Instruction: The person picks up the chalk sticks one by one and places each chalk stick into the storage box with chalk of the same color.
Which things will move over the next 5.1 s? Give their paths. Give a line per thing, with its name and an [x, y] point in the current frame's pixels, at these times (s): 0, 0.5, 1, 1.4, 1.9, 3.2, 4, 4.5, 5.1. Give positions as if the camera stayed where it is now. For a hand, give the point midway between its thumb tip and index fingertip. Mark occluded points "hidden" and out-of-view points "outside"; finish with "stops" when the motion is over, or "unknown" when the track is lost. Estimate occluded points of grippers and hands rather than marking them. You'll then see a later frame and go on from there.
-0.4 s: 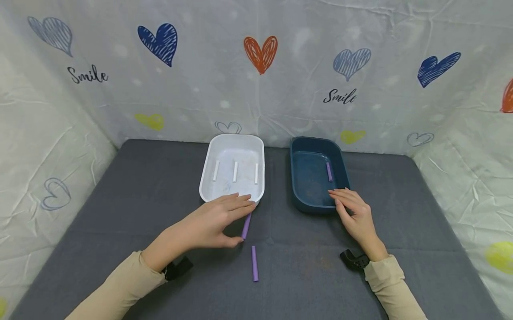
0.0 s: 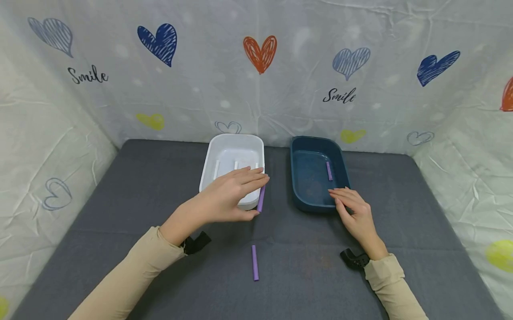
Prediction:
purple chalk stick: [261, 198] [276, 183] [286, 173] [297, 167] [314, 164] [313, 176] stops
left hand: [248, 194] [261, 179] [272, 170] [285, 165] [299, 161] [296, 176] [299, 169] [297, 168] [283, 197]

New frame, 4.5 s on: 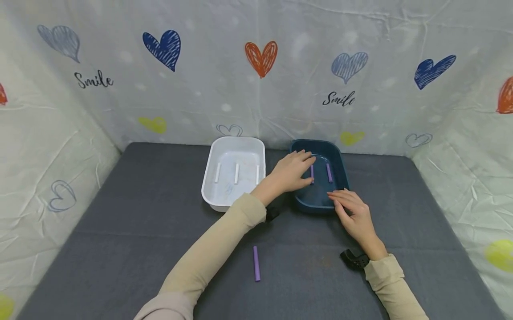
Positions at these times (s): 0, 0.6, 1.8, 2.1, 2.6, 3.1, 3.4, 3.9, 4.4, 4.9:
purple chalk stick: [256, 264] [256, 264] [256, 264] [256, 264] [256, 266] [256, 265] [259, 262] [264, 248] [271, 239] [285, 222]
left hand: [298, 169] [284, 198] [243, 263] [242, 262] [244, 260] [243, 258] [246, 254] [251, 243] [258, 233] [271, 217]

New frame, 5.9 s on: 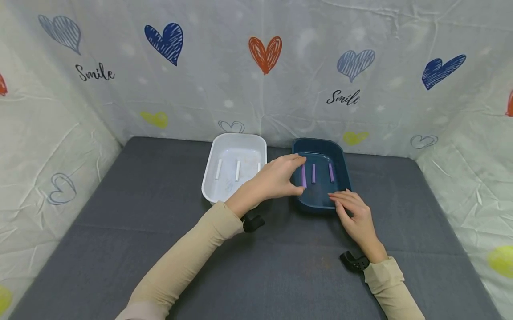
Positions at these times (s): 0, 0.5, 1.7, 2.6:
purple chalk stick: [304, 176] [307, 162] hidden hidden
left hand: [289, 173] [293, 160] [288, 174] [289, 176]

